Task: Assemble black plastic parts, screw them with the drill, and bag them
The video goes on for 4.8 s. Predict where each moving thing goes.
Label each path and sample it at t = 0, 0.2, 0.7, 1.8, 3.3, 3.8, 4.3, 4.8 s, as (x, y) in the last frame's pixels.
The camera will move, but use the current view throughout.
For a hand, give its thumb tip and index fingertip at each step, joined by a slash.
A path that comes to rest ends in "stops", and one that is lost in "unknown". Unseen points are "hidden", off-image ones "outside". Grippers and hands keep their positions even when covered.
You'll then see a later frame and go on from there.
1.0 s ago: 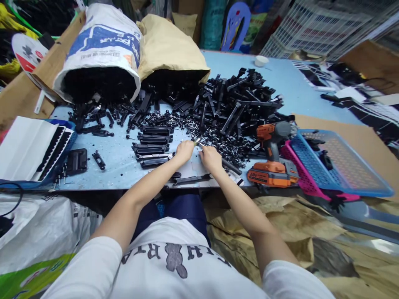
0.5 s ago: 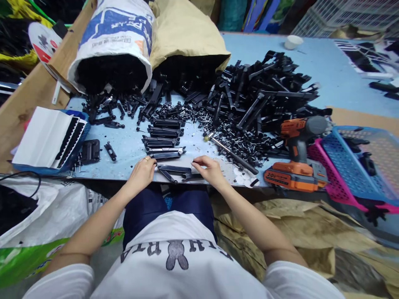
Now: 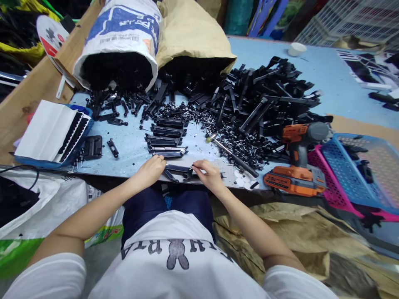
black plastic bracket assembly: (178, 171) (179, 171) (190, 174) (165, 172) (179, 177) (200, 233) (162, 164) (159, 165)
left hand: (160, 165)/(163, 167) (171, 168)/(172, 164) (188, 180)/(187, 167) (170, 179)/(166, 184) (174, 167)/(166, 172) (175, 227)/(187, 217) (180, 170)/(174, 152) (186, 139)/(174, 128)
right hand: (194, 168)/(192, 167) (194, 171)/(191, 170) (194, 178)/(191, 169) (165, 176)/(157, 167) (181, 188)/(185, 172) (211, 214)/(193, 212) (274, 156)/(293, 152) (273, 141)/(286, 147)

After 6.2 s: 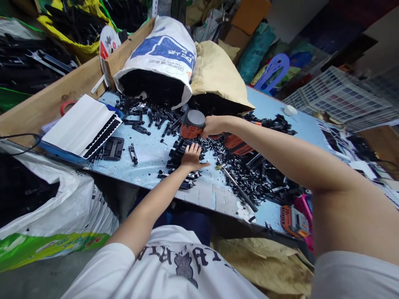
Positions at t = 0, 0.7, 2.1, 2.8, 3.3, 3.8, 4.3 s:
orange cordless drill: (204, 129) (195, 152) hidden (245, 142) (244, 156) (240, 173) (249, 206)
left hand: (210, 165)/(200, 149) (206, 185)/(195, 164) (201, 180)/(190, 161) (193, 156)/(193, 147) (194, 159)/(193, 149) (198, 183)/(189, 163) (190, 192)/(190, 171)
right hand: (203, 140)/(206, 139) (197, 158)/(198, 155) unknown

